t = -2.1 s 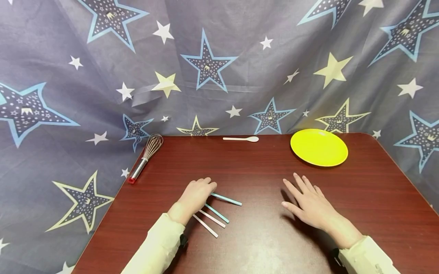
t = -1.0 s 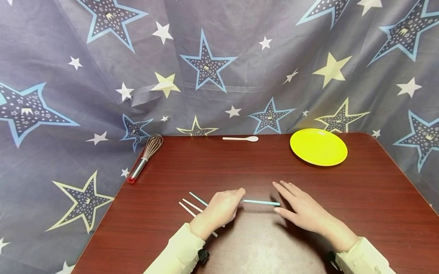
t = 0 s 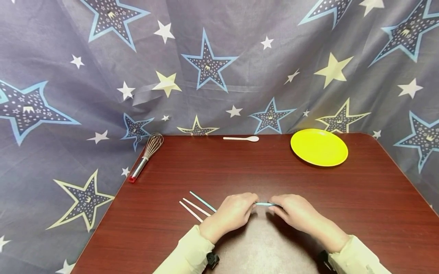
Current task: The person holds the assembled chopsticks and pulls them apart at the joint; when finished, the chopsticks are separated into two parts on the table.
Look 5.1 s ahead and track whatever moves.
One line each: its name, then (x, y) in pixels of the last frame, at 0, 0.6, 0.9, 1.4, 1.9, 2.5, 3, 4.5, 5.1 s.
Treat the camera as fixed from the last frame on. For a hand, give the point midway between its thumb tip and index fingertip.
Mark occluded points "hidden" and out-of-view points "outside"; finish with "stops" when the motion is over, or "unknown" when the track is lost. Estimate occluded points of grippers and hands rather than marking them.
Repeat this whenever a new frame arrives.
blue chopstick tip half: (257, 204) (261, 209) (261, 210) (262, 209) (254, 197) (253, 190) (255, 193) (249, 191) (249, 191)
blue chopstick handle half: (270, 204) (268, 209) (268, 210) (268, 209) (277, 204) (276, 214) (270, 222) stops
left hand: (251, 204) (258, 212) (257, 212) (259, 209) (248, 197) (246, 190) (246, 192) (216, 198) (202, 204)
right hand: (266, 208) (265, 213) (266, 213) (268, 211) (274, 206) (272, 216) (269, 223) (266, 226) (265, 226)

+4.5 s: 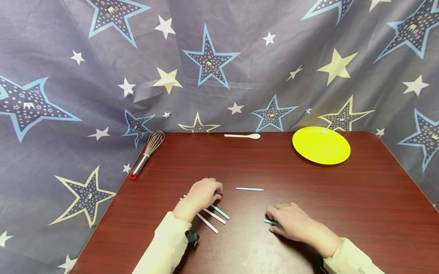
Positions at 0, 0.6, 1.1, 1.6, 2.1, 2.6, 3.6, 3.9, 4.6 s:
blue chopstick tip half: hidden hidden hidden hidden (227, 200) (232, 201) (244, 205) (249, 205) (256, 205)
blue chopstick handle half: (219, 211) (218, 210) (220, 205) (228, 204) (239, 207) (245, 208) (256, 210) (262, 210) (267, 208)
left hand: (216, 196) (203, 202) (203, 198) (206, 196) (217, 198) (223, 198) (237, 202) (243, 203) (249, 204)
right hand: (266, 224) (266, 224) (266, 224) (265, 223) (263, 213) (263, 210) (258, 206) stops

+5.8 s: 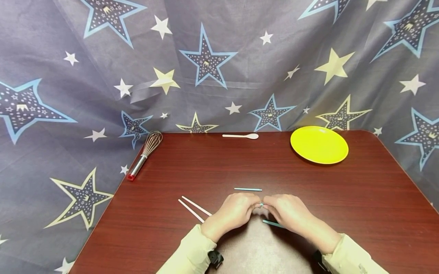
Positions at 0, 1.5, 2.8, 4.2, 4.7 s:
blue chopstick tip half: (259, 205) (260, 209) (249, 193) stops
blue chopstick handle half: (263, 205) (264, 208) (276, 199) (274, 212) (274, 215)
left hand: (254, 206) (256, 208) (241, 191) stops
right hand: (263, 207) (264, 210) (272, 200) (273, 212) (273, 215)

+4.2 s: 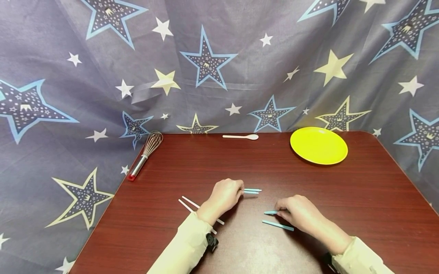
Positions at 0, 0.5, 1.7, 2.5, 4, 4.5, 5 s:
blue chopstick handle half: (274, 212) (273, 214) (274, 215) (276, 216) (275, 220) stops
pale pink chopstick handle half: (220, 221) (220, 221) (220, 221) (220, 221) (220, 221) (220, 221) (213, 214)
left hand: (237, 191) (239, 192) (241, 190) (239, 189) (215, 197) (201, 203) (196, 206)

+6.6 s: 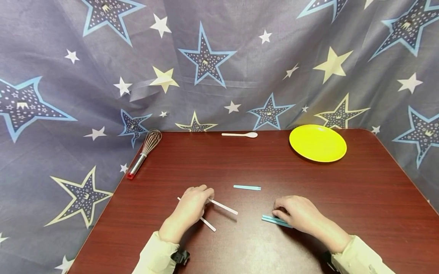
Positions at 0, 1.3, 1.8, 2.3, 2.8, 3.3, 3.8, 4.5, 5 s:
pale pink chopstick tip half: hidden (246, 209) (252, 211) (253, 210) (255, 213) stops
pale pink chopstick handle half: (226, 208) (255, 211) (258, 212) (258, 211) (259, 213) stops
left hand: (204, 201) (239, 208) (249, 209) (249, 213) (249, 217) (249, 218) stops
right hand: (268, 212) (252, 205) (252, 214) (254, 213) (255, 216) stops

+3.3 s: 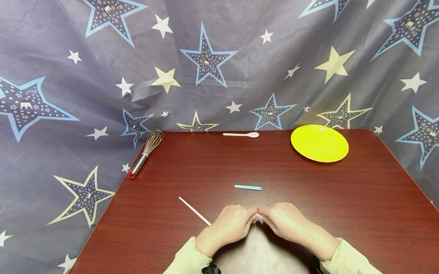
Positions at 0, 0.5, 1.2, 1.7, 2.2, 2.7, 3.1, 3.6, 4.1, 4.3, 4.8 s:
pale pink chopstick tip half: (257, 215) (257, 214) (257, 214) (257, 215) (257, 215) (256, 211) (251, 205) (248, 206) (247, 203) (247, 202) (247, 198)
pale pink chopstick handle half: (260, 215) (260, 214) (260, 214) (260, 215) (261, 215) (261, 211) (269, 205) (277, 204) (277, 206) (278, 202) (277, 202)
left hand: (250, 218) (253, 216) (252, 216) (253, 218) (252, 218) (251, 215) (247, 207) (243, 208) (240, 206) (240, 204) (238, 199)
right hand: (257, 218) (259, 217) (259, 216) (258, 218) (259, 218) (260, 215) (263, 207) (272, 205) (273, 208) (274, 205) (277, 206)

